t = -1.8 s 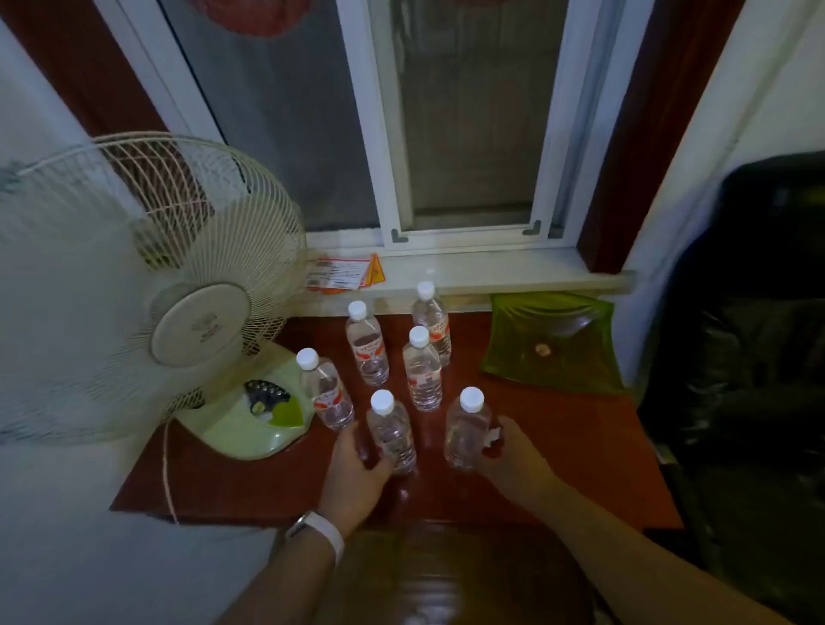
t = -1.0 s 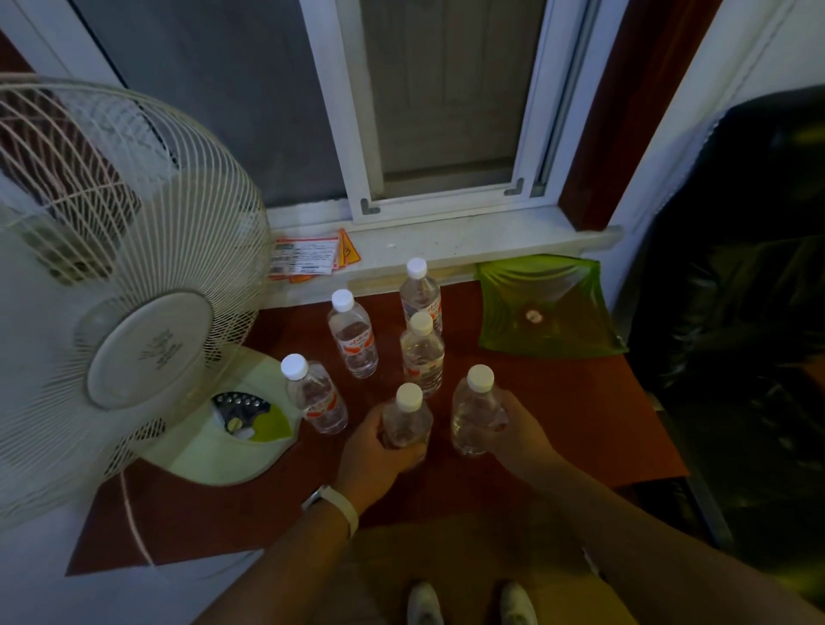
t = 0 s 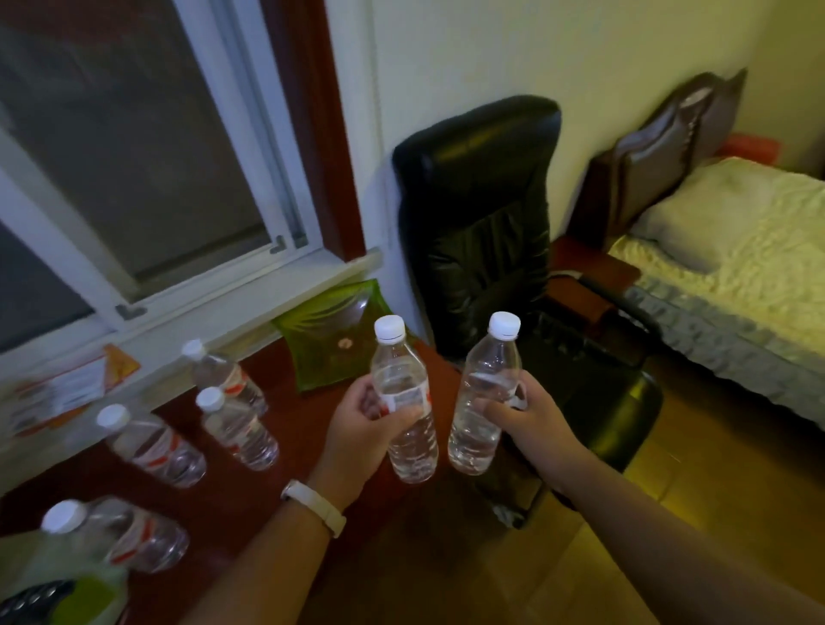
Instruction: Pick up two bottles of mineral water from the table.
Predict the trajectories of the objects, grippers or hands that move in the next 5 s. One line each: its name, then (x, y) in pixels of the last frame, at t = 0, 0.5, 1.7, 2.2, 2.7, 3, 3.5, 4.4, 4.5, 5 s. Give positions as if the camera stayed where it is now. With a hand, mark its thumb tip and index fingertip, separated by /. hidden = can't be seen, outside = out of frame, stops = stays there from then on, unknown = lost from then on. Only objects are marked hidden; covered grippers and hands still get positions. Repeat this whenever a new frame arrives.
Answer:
clear water bottle with red label: (404, 401) (675, 370) outside outside outside outside outside hidden hidden hidden
clear water bottle with torn label: (486, 396) (823, 395) outside outside outside outside outside hidden hidden hidden
left hand: (419, 415)/(400, 381) (693, 381)/(679, 346) outside outside outside outside outside unknown
right hand: (476, 400)/(484, 373) (823, 400)/(811, 375) outside outside outside outside outside unknown

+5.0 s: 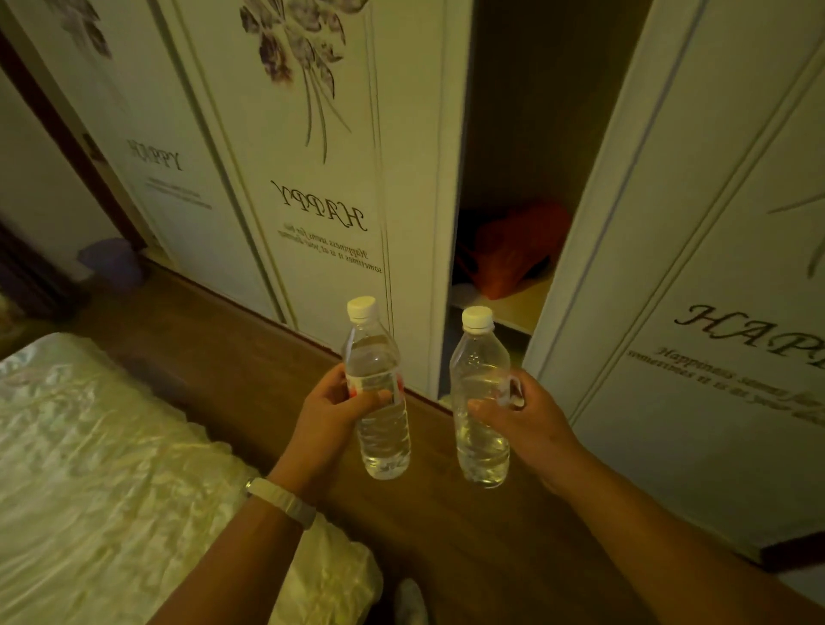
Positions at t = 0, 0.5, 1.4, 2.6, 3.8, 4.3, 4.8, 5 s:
clear water bottle with red label: (376, 389) (312, 280) (227, 212) (36, 173) outside outside outside outside
clear water bottle with torn label: (481, 397) (392, 267) (284, 191) (101, 159) outside outside outside outside
left hand: (387, 397)/(381, 367) (324, 283)/(316, 269) (237, 211)/(220, 204) (43, 168)/(28, 169) outside outside outside outside
right hand: (469, 399)/(484, 370) (383, 266)/(391, 255) (278, 189)/(276, 188) (94, 158)/(94, 153) outside outside outside outside

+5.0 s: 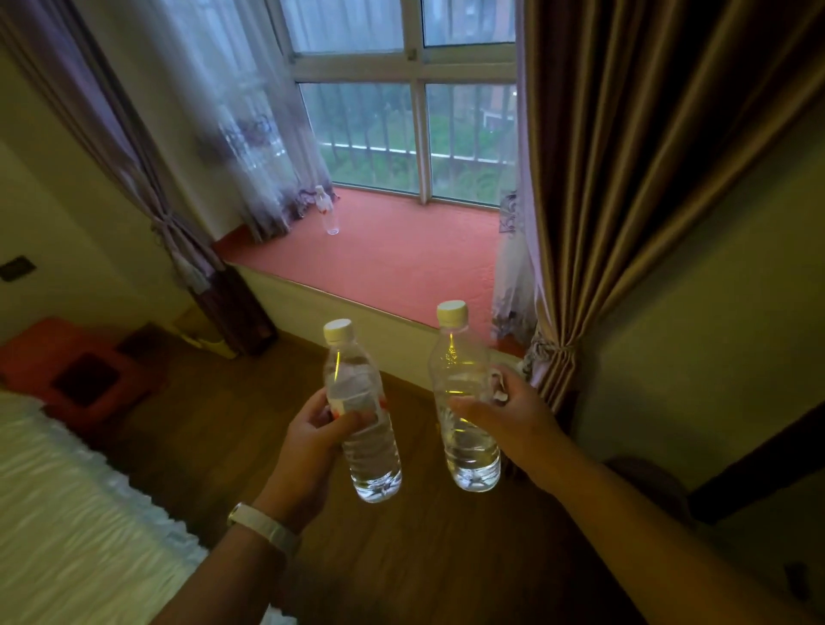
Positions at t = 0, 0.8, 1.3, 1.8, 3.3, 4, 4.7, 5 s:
clear water bottle with red label: (361, 412) (216, 301) (169, 260) (190, 214) (303, 162) (348, 196) (355, 213) (354, 207)
clear water bottle with torn label: (464, 398) (291, 278) (237, 238) (246, 199) (324, 147) (365, 188) (373, 214) (371, 209)
left hand: (370, 416)/(363, 386) (221, 301)/(221, 291) (173, 260)/(176, 255) (200, 214)/(194, 210) (304, 166)/(307, 160) (352, 199)/(348, 195) (359, 217)/(354, 212) (356, 212)/(352, 206)
right hand: (451, 401)/(463, 374) (284, 282)/(295, 271) (229, 245)/(241, 238) (240, 201)/(248, 197) (323, 158)/(331, 154) (362, 197)/(372, 191) (366, 222)/(378, 218) (365, 219)/(376, 214)

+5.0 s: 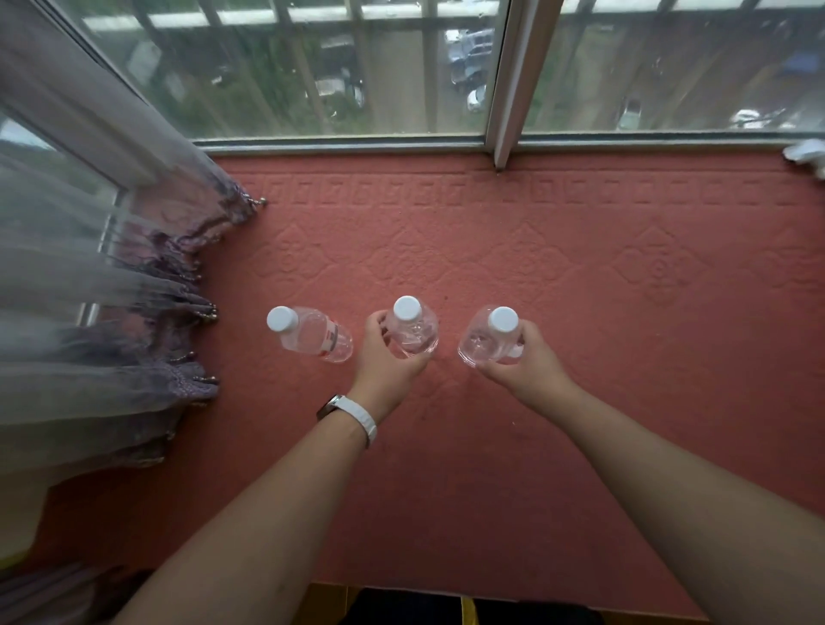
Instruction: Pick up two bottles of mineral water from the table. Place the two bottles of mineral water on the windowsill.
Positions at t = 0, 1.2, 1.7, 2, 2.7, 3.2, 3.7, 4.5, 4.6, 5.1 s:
clear water bottle with red label: (412, 327) (414, 346) (414, 346) (414, 346) hidden hidden hidden hidden hidden hidden
clear water bottle with torn label: (491, 336) (499, 380) (499, 380) (499, 380) hidden hidden hidden hidden hidden hidden
left hand: (436, 351)/(394, 313) outside/(490, 513) outside outside unknown
right hand: (476, 364)/(498, 332) outside/(810, 529) outside unknown

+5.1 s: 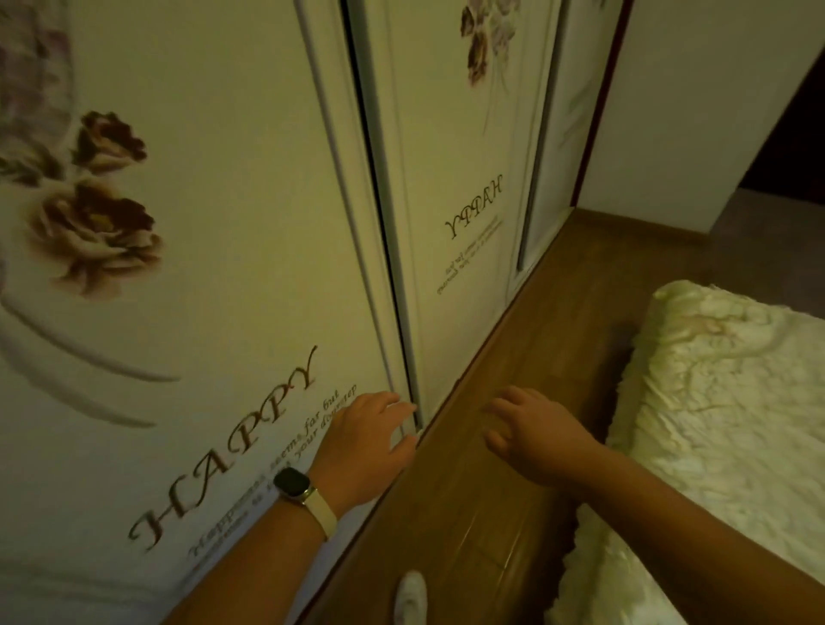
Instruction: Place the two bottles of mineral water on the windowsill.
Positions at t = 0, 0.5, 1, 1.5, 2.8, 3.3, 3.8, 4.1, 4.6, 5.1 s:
left hand: (413, 432)/(411, 401) (455, 298)/(459, 285) (553, 244)/(554, 235) (614, 191)/(615, 186) (686, 117)/(690, 115) (743, 95)/(748, 95) (785, 87)/(789, 87) (814, 77)/(821, 78) outside outside
right hand: (478, 431)/(478, 407) (497, 317)/(507, 305) (599, 255)/(605, 253) (655, 198)/(657, 198) (723, 130)/(728, 132) (778, 100)/(783, 101) (814, 90)/(820, 94) outside outside outside

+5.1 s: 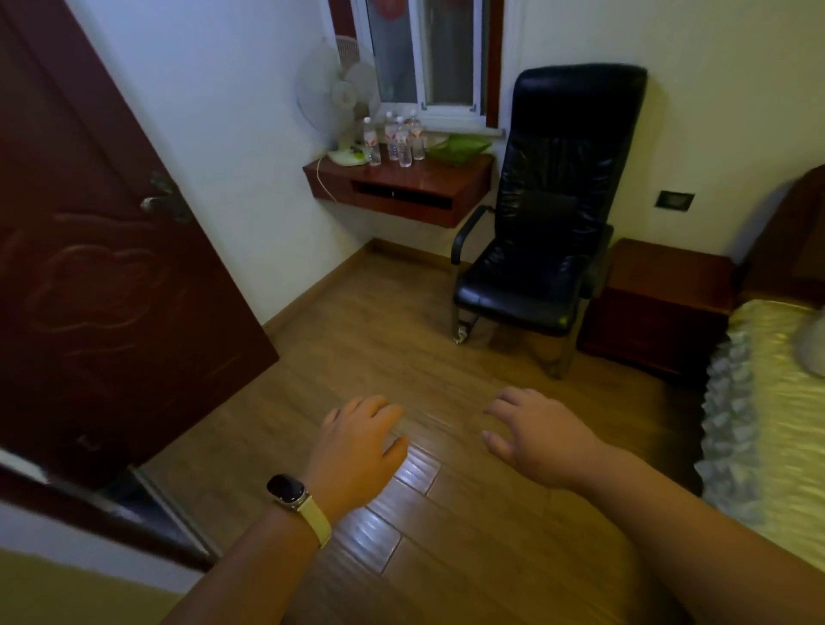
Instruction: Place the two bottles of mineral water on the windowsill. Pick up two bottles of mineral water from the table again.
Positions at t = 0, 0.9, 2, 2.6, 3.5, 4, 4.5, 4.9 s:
left hand: (404, 433)/(402, 408) (370, 258)/(372, 250) (368, 173)/(366, 171) (361, 153)/(362, 151) (354, 140)/(357, 142) (363, 147)/(365, 147) (374, 143)/(369, 146) (375, 150)/(372, 142)
right hand: (477, 434)/(479, 410) (408, 250)/(413, 245) (393, 167)/(394, 168) (385, 150)/(387, 152) (378, 139)/(383, 143) (394, 146)/(395, 147) (394, 149)/(405, 148) (396, 150)/(402, 136)

